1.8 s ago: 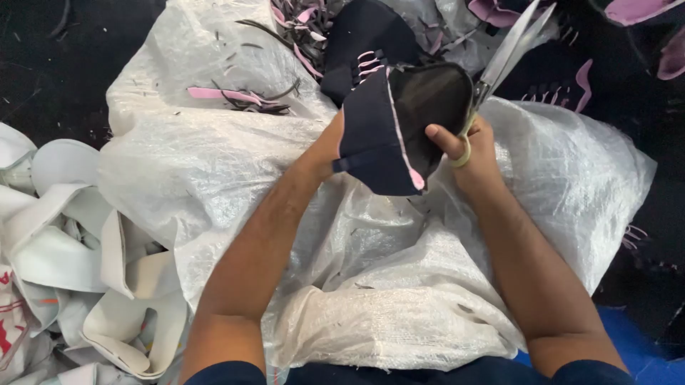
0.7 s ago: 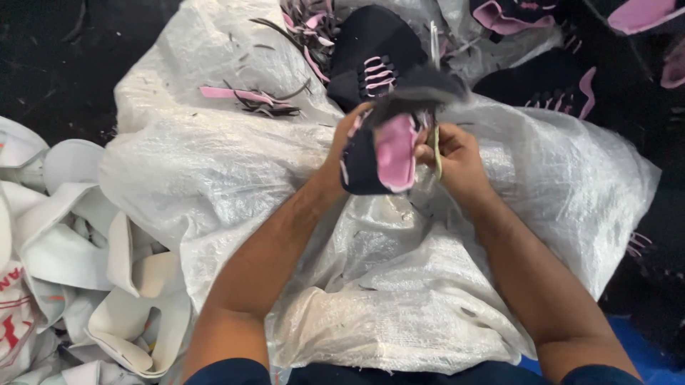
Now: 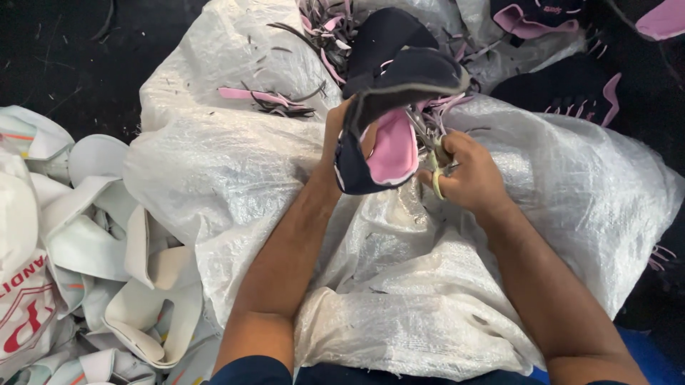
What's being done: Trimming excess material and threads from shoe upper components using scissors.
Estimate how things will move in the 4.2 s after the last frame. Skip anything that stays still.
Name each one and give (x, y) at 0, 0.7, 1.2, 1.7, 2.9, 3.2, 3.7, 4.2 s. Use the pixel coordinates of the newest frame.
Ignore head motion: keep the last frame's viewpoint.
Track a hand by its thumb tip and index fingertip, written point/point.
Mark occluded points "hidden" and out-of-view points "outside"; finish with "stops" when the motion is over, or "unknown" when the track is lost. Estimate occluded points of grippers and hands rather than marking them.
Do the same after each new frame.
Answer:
scissors with pale yellow handles: (430, 142) (428, 137) (438, 120) (446, 118) (458, 101) (463, 98) (449, 103) (462, 97)
navy shoe upper with pink lining: (392, 115) (342, 86) (367, 83) (381, 85) (395, 97) (400, 88) (389, 88) (400, 88)
left hand: (375, 111)/(379, 104) (392, 108)/(399, 105) (402, 123)/(418, 116) (403, 138)/(434, 125) (392, 163)/(430, 147) (364, 180)/(394, 166) (348, 189)/(373, 176) (348, 192)/(370, 178)
right hand: (419, 178)/(448, 165) (421, 180)/(432, 177) (422, 158)/(433, 161) (433, 150)/(452, 156) (459, 136)/(475, 118) (462, 131)/(476, 119) (444, 147)/(468, 120) (456, 133)/(471, 123)

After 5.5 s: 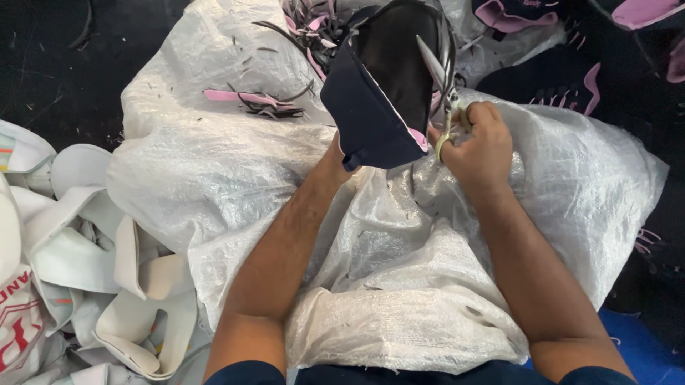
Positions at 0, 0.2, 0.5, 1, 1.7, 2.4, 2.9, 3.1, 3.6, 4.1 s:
scissors with pale yellow handles: (447, 96) (456, 93) (442, 106) (454, 94) (469, 119) (458, 125) (448, 125) (446, 130) (446, 133) (443, 140)
navy shoe upper with pink lining: (383, 90) (387, 91) (356, 77) (386, 93) (376, 102) (379, 110) (364, 127) (359, 126) (358, 131) (356, 141)
left hand: (339, 180)/(353, 169) (339, 179)/(352, 167) (378, 128)/(390, 118) (385, 112)/(394, 103) (355, 108)/(357, 73) (349, 122)/(343, 62) (343, 135)/(360, 100) (339, 130)/(349, 94) (340, 132)/(351, 103) (339, 143)/(351, 95)
right hand: (430, 131)/(461, 127) (429, 130)/(469, 134) (417, 148)/(438, 141) (422, 132)/(443, 121) (458, 149)/(491, 162) (447, 161)/(459, 163) (440, 167)/(456, 161) (441, 165)/(455, 163) (433, 177)/(456, 166) (441, 175)/(472, 170)

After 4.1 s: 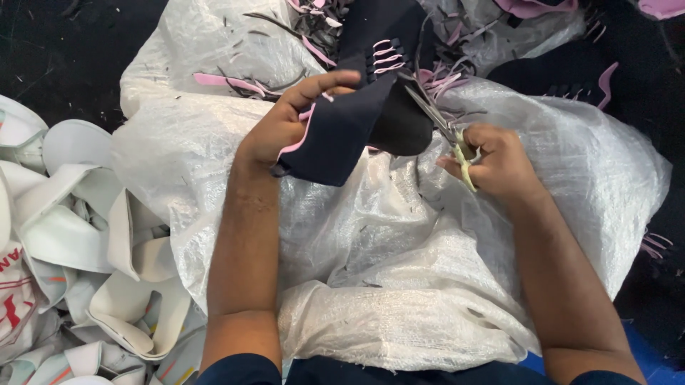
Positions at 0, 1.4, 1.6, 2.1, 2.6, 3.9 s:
scissors with pale yellow handles: (444, 130) (452, 130) (444, 138) (444, 144) (442, 141) (516, 89)
navy shoe upper with pink lining: (353, 128) (349, 134) (348, 143) (345, 142) (350, 142) (434, 109)
left hand: (336, 129)/(350, 80) (342, 109)/(354, 88) (344, 119)/(362, 99) (348, 108)/(368, 93) (350, 110)/(370, 93) (424, 135)/(389, 67)
right hand: (441, 166)/(472, 162) (439, 174)/(453, 155) (434, 176)/(460, 157) (439, 184)/(453, 169) (435, 181)/(450, 171) (459, 130)/(456, 103)

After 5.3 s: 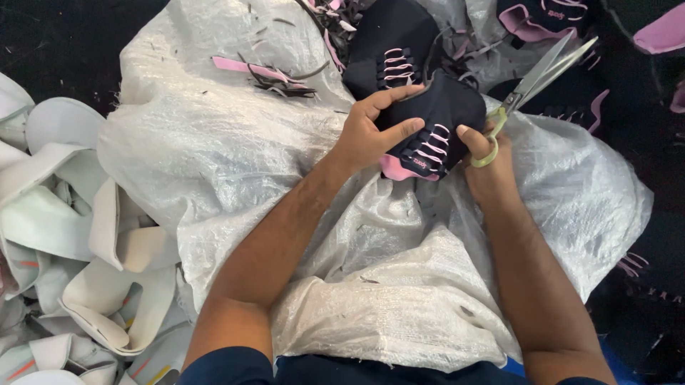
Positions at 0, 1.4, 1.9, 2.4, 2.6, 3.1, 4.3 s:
scissors with pale yellow handles: (511, 103) (517, 107) (452, 117) (462, 116) (471, 114) (462, 118) (442, 143)
navy shoe upper with pink lining: (430, 124) (428, 107) (376, 56) (396, 59) (386, 55) (398, 64) (383, 120)
left hand: (420, 125)/(422, 90) (426, 134)/(421, 106) (378, 82)/(378, 72) (396, 96)/(391, 73) (385, 92)/(381, 68) (395, 101)/(382, 66) (399, 121)/(395, 92)
right hand: (464, 131)/(459, 114) (460, 133)/(468, 121) (426, 156)/(436, 146) (434, 147)/(441, 152) (448, 145)/(446, 152) (440, 156)/(440, 160) (432, 183)/(422, 183)

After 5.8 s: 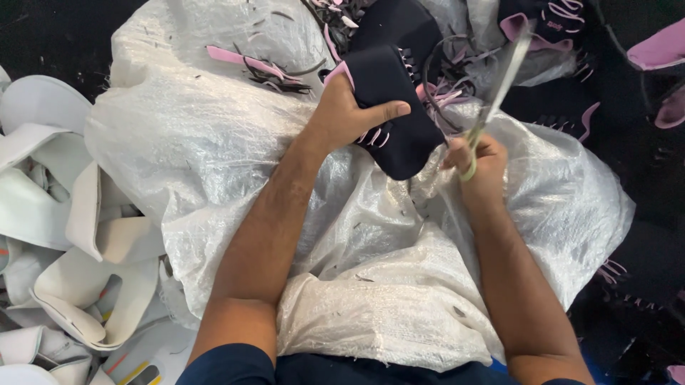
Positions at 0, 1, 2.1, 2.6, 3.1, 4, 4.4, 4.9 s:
scissors with pale yellow handles: (484, 118) hidden (437, 108) (451, 104) (442, 105) (409, 138) (429, 122) (432, 128)
navy shoe upper with pink lining: (398, 30) (398, 30) outside (392, 47) (395, 57) (364, 36) (392, 38) (409, 48)
left hand: (406, 111)/(392, 77) (386, 70)/(380, 66) (374, 68)/(347, 42) (398, 88)/(388, 80) (384, 74)/(359, 45) (312, 30)/(327, 25) (342, 41)/(362, 43) (362, 52)/(371, 47)
right hand: (453, 140)/(451, 151) outside (426, 141)/(446, 133) (432, 136)/(452, 129) (428, 138)/(448, 131) (416, 175)/(430, 147) (420, 164)/(444, 153) (418, 174)/(441, 151)

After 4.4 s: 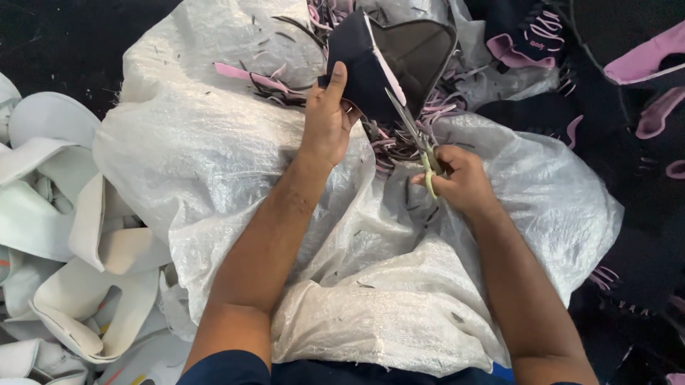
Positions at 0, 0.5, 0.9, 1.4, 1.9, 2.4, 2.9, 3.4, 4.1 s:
navy shoe upper with pink lining: (385, 66) (404, 75) (389, 63) (407, 77) (415, 77) (415, 76) (414, 73) (412, 76) (408, 66)
left hand: (337, 67)/(357, 69) (356, 77)/(365, 72) (340, 67)/(349, 60) (359, 79)/(364, 71) (375, 88)/(377, 74) (380, 92)/(377, 71) stops
right hand: (413, 181)/(436, 170) (412, 190)/(433, 168) (409, 193)/(421, 178) (413, 183)/(428, 179) (409, 186)/(432, 173) (411, 182)/(428, 161) (413, 178)/(431, 165) (415, 172)/(434, 172) (409, 182)/(430, 162)

